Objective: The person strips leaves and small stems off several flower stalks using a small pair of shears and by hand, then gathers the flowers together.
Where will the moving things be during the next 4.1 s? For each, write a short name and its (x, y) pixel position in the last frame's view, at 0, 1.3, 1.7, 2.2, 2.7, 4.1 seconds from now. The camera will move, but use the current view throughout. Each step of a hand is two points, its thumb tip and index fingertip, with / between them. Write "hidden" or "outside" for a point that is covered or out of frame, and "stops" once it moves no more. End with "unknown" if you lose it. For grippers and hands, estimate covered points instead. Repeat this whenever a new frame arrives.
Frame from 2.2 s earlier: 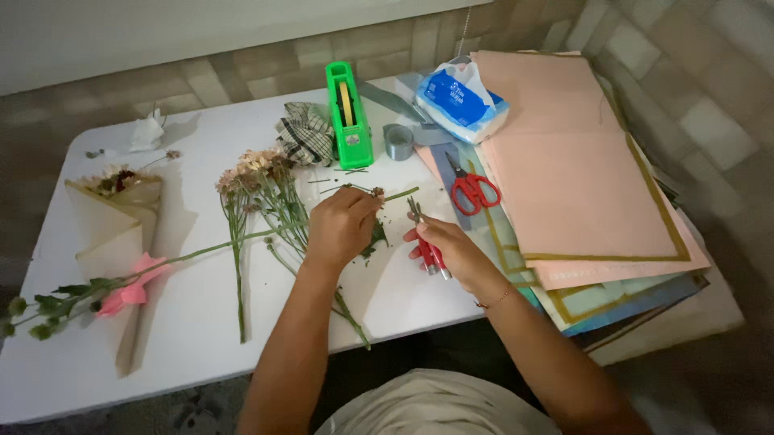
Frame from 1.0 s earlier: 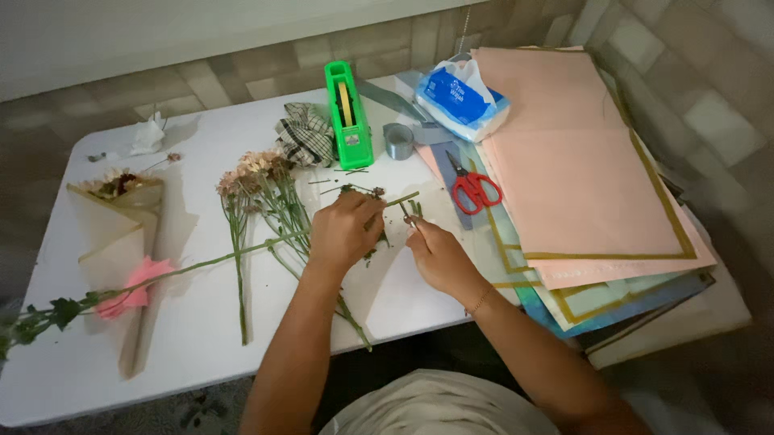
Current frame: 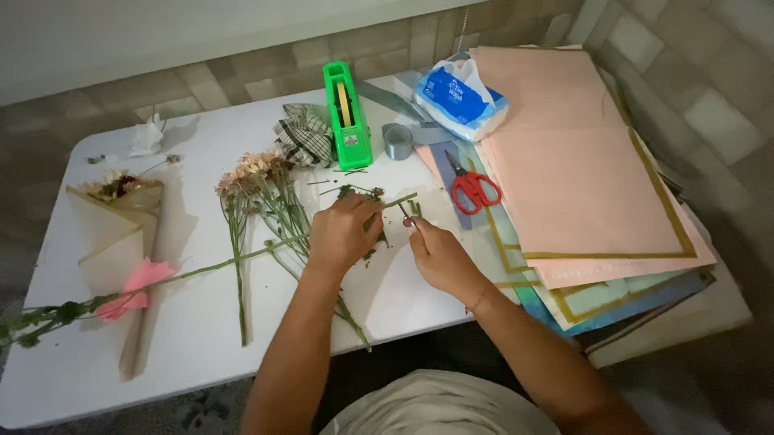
long stalk with green button flowers: (212, 267) (218, 278) (217, 281) (215, 274) (215, 274) (233, 200)
small red-handled metal shears: (412, 226) (412, 226) (412, 226) (412, 228) (412, 227) (449, 206)
left hand: (381, 213)/(382, 210) (380, 209)/(377, 210) (382, 209)/(375, 215) (366, 211)/(369, 215) (369, 213)/(376, 211) (398, 207)/(414, 211)
right hand: (414, 232)/(405, 226) (411, 225)/(402, 233) (414, 224)/(408, 230) (410, 231)/(405, 238) (411, 229)/(405, 234) (430, 213)/(434, 198)

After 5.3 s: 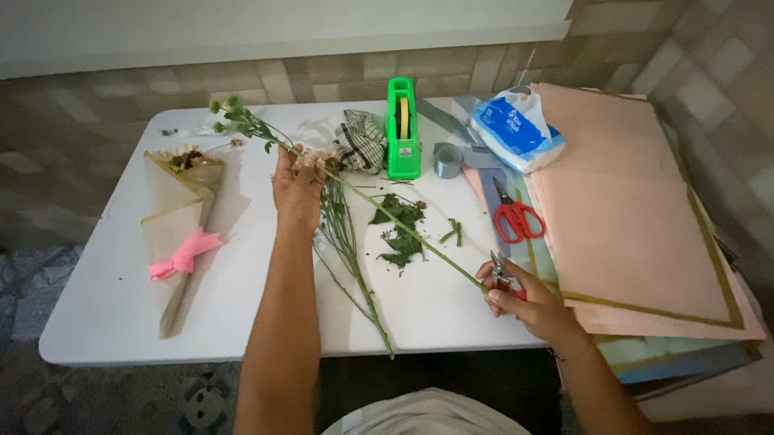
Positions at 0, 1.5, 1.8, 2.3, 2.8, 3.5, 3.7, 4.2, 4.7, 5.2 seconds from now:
long stalk with green button flowers: (343, 182) (293, 233) (291, 229) (295, 230) (296, 230) (295, 233) (295, 235) (295, 225) (283, 253) (285, 241)
small red-handled metal shears: (503, 279) (490, 215) (467, 246) (465, 248) (465, 246) (465, 238) (465, 237) (475, 257) (472, 255) (470, 246)
left hand: (308, 160)/(286, 144) (425, 219)/(425, 222) (424, 209)/(425, 207) (424, 213)/(432, 209) (427, 214)/(432, 211) (426, 215)/(427, 217) (426, 216)/(430, 216) (428, 215)/(433, 217) (419, 218)/(430, 216) (431, 216)/(434, 217)
right hand: (493, 293)/(481, 275) (478, 215)/(476, 205) (477, 226)/(449, 234) (466, 240)/(453, 233) (468, 238)/(455, 234) (469, 239)/(456, 237) (468, 240)/(456, 237) (475, 240)/(459, 245) stops

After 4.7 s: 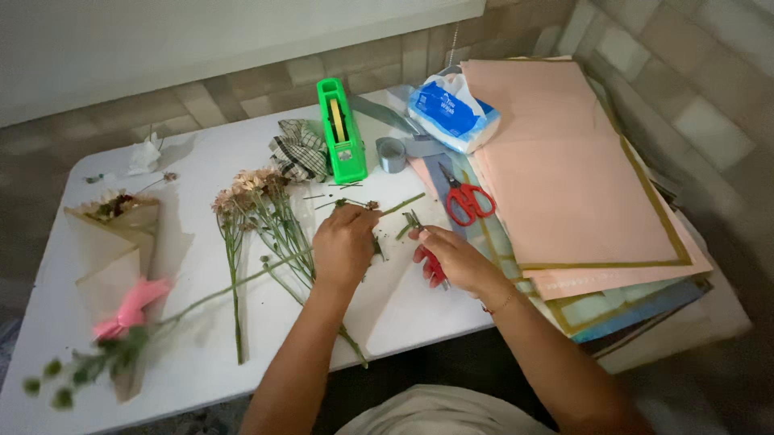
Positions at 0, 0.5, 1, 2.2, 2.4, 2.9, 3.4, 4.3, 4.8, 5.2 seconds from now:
long stalk with green button flowers: (230, 288) (228, 275) (227, 275) (213, 278) (209, 275) (223, 263) (243, 253) (278, 223) (292, 171) (320, 216)
small red-handled metal shears: (426, 248) (420, 239) (420, 237) (415, 241) (426, 229) (437, 208) (459, 199) (493, 195) (475, 260) (494, 245)
left hand: (366, 221)/(376, 217) (377, 218)/(380, 218) (376, 219)/(380, 221) (373, 219)/(378, 222) (369, 222)/(376, 222) (386, 225)/(391, 226) (361, 225)/(374, 221) (358, 215)/(352, 209) (312, 197)/(299, 168) (278, 198)/(281, 186)
right hand: (423, 234)/(411, 238) (420, 232)/(408, 241) (422, 231)/(410, 237) (418, 239)/(419, 261) (425, 226)/(414, 230) (414, 219)/(422, 204) (436, 207)/(448, 191) (472, 198)/(485, 182) (452, 282)/(458, 253) (472, 273)/(478, 242)

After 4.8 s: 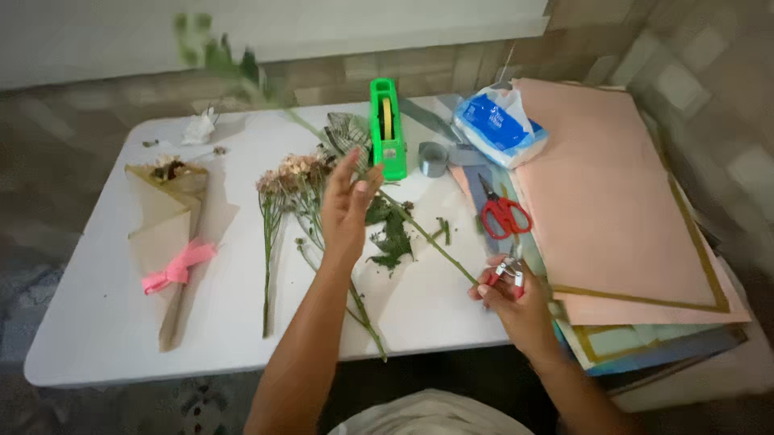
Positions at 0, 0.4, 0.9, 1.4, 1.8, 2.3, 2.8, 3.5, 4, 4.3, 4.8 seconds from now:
long stalk with green button flowers: (345, 157) (363, 204) (363, 195) (369, 182) (365, 186) (361, 189) (345, 184) (332, 197) (286, 221) (287, 224) (294, 226)
small red-handled metal shears: (507, 272) (529, 259) (501, 278) (483, 285) (485, 285) (527, 249) (507, 235) (486, 222) (482, 252) (450, 253) (446, 246)
left hand: (361, 184)/(354, 155) (325, 181)/(331, 170) (367, 189)/(368, 181) (390, 198)/(329, 160) (379, 193)/(320, 161) (355, 188)/(320, 161) (375, 193)/(319, 171) (460, 243)/(452, 237) (412, 211)/(400, 208) (411, 213)/(399, 211) (418, 214)/(403, 214)
right hand: (480, 290)/(490, 262) (503, 283)/(513, 254) (492, 298)/(479, 272) (465, 306)/(463, 282) (479, 304)/(468, 280) (518, 269)/(508, 240) (497, 249)/(488, 232) (476, 236)/(469, 217) (494, 241)/(463, 231) (455, 238)/(432, 240) (449, 236)/(434, 246)

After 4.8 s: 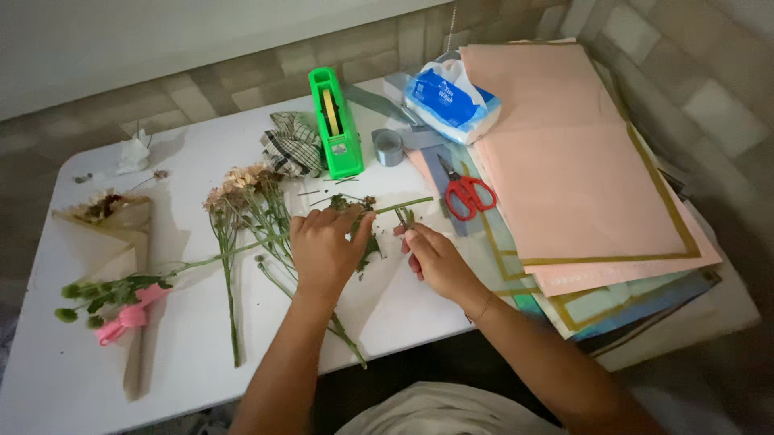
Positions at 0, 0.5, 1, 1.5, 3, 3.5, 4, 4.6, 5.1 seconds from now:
long stalk with green button flowers: (239, 250) (239, 252) (238, 250) (216, 232) (205, 234) (203, 230) (203, 230) (204, 247) (203, 249)
small red-handled metal shears: (409, 239) (407, 237) (407, 234) (413, 260) (413, 242) (412, 242) (419, 255) (418, 254) (415, 248)
right hand: (409, 229)/(398, 241) (412, 233)/(396, 240) (410, 235)/(399, 245) (411, 234)/(399, 253) (414, 234)/(407, 258) (414, 234)/(411, 261) (416, 233)/(413, 253) (413, 232)/(407, 259) (413, 235)/(408, 260)

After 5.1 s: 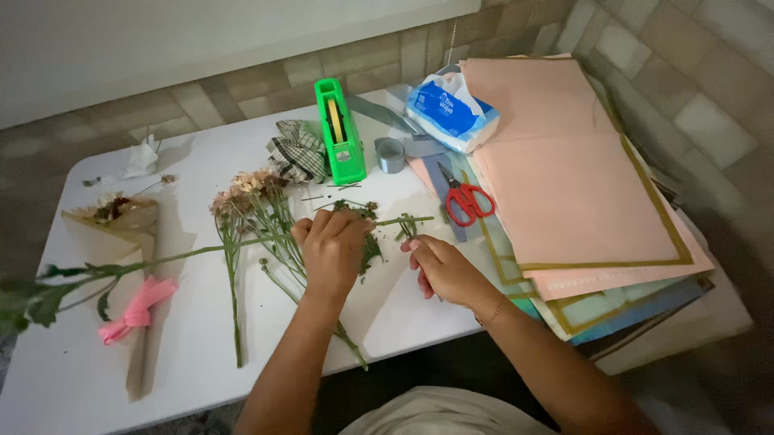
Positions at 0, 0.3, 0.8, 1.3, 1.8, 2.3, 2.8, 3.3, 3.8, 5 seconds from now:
long stalk with green button flowers: (212, 249) (212, 247) (212, 248) (203, 249) (206, 246) (200, 247) (201, 245) (196, 245) (199, 230) (281, 199)
small red-handled metal shears: (416, 251) (415, 247) (413, 244) (414, 258) (406, 242) (404, 241) (403, 243) (401, 244) (415, 227) (452, 223)
left hand: (368, 217)/(368, 226) (367, 218)/(365, 232) (364, 218)/(369, 229) (363, 216)/(358, 226) (371, 221)/(362, 226) (374, 219)/(364, 230) (376, 221)/(363, 232) (370, 225)/(364, 234) (374, 228)/(371, 237) (292, 196)/(261, 189)
right hand: (415, 239)/(409, 263) (413, 239)/(411, 264) (416, 239)/(410, 261) (413, 236)/(401, 256) (410, 242)/(400, 253) (406, 240)/(399, 250) (402, 235)/(394, 255) (402, 236)/(398, 262) (405, 238)/(409, 220) (449, 237)/(445, 217)

